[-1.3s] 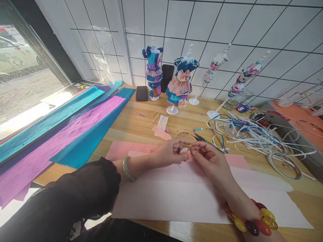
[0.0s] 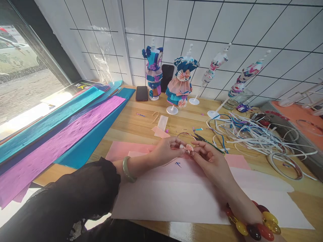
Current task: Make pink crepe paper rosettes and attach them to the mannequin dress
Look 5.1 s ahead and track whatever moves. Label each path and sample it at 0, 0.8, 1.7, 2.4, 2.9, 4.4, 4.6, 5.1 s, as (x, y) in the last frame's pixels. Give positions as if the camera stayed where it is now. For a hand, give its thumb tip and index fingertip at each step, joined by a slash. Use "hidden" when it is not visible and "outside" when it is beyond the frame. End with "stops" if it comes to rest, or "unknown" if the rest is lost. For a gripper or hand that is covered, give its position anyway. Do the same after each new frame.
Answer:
left hand: (188, 151)/(187, 148) (189, 149)/(186, 141) (189, 150)/(186, 140) (191, 155)/(189, 142) (188, 147)/(185, 135) (189, 152)/(188, 136) (189, 150)/(187, 135) (187, 144)/(185, 134)
right hand: (191, 151)/(191, 144) (188, 153)/(187, 144) (191, 150)/(191, 142) (191, 151)/(189, 143) (193, 149)/(191, 149) (191, 149)/(189, 155) stops

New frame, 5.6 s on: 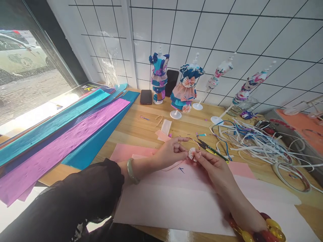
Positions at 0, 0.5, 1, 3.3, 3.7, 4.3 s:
pink crepe paper rosette: (193, 154) (193, 152) (191, 154) hidden (228, 104) (196, 40)
left hand: (192, 155)/(190, 140) (191, 152)/(188, 140) (194, 155)/(191, 140) (174, 110)/(170, 105) (169, 109)/(167, 106) (170, 109)/(167, 106)

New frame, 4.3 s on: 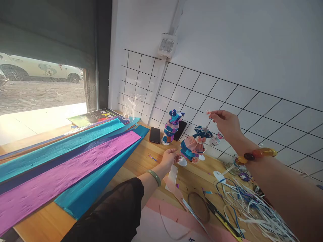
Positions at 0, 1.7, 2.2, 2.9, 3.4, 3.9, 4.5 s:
pink crepe paper rosette: (209, 114) hidden hidden hidden hidden (199, 150) (194, 149)
left hand: (179, 155)/(177, 150) (181, 147)/(178, 145) (191, 148)/(185, 144) (191, 150)/(185, 147) (193, 151)/(185, 146) stops
right hand: (212, 115)/(210, 115) (211, 127)/(203, 122) (214, 129)/(201, 124) (209, 130)/(198, 127) (207, 127)/(199, 122) (201, 154)/(201, 150) (195, 154)/(194, 152)

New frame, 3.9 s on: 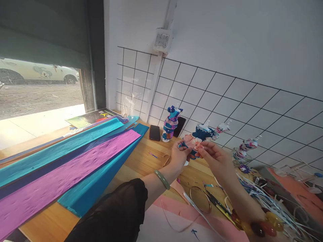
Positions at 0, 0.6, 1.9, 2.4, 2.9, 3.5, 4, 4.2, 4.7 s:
right hand: (200, 148)/(200, 145) (195, 149)/(194, 147) (195, 149)/(194, 148) (195, 149)/(194, 148) (196, 148)/(195, 148) (198, 148)/(195, 152) (196, 148)/(195, 149) (198, 148)/(196, 151) (199, 148)/(199, 155)

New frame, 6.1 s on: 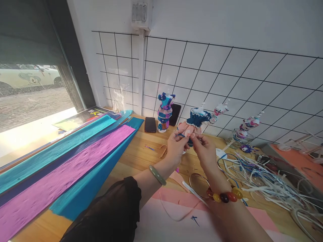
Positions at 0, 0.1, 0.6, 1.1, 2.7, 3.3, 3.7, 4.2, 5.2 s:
left hand: (190, 136)/(184, 131) (190, 136)/(184, 131) (190, 134)/(184, 132) (190, 134)/(184, 131) (172, 133)/(172, 133) (166, 134)/(165, 133) (165, 131)/(161, 129) (184, 143)/(180, 135) (173, 171)/(173, 164)
right hand: (192, 135)/(190, 136) (192, 135)/(190, 136) (192, 135)/(190, 137) (191, 135)/(189, 137) (212, 131)/(205, 134) (239, 145)/(238, 173) (223, 226)/(206, 222) (246, 232)/(231, 224) (219, 205)/(211, 199)

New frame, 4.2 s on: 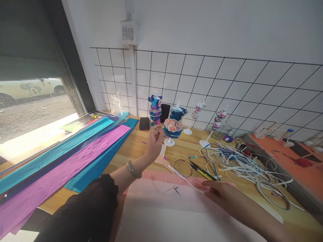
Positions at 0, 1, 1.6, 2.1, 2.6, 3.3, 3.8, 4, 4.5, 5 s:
white paper strip: (162, 151) (162, 151) (167, 151) (187, 174) (187, 174) (173, 167) (183, 169) (182, 169) (177, 166) (180, 166)
pink crepe paper strip: (163, 161) (163, 161) hidden hidden (186, 186) (186, 179) (182, 181) (182, 182) (184, 184) (187, 188)
left hand: (164, 132)/(163, 127) (162, 158)/(162, 154) (168, 154)/(167, 155) (185, 184)/(187, 185) (181, 162)/(192, 183) (177, 164)/(174, 167) (183, 180)/(183, 183) (186, 177)/(185, 181) (182, 168)/(187, 173) (185, 172)/(185, 181)
right hand: (209, 192)/(200, 189) (195, 179)/(191, 177) (194, 178)/(191, 176) (191, 186)/(185, 184) (192, 186)/(192, 197) (192, 179)/(193, 189) (189, 181)/(186, 189) (187, 183)/(186, 189) (189, 186)/(184, 188) (187, 183)/(185, 183)

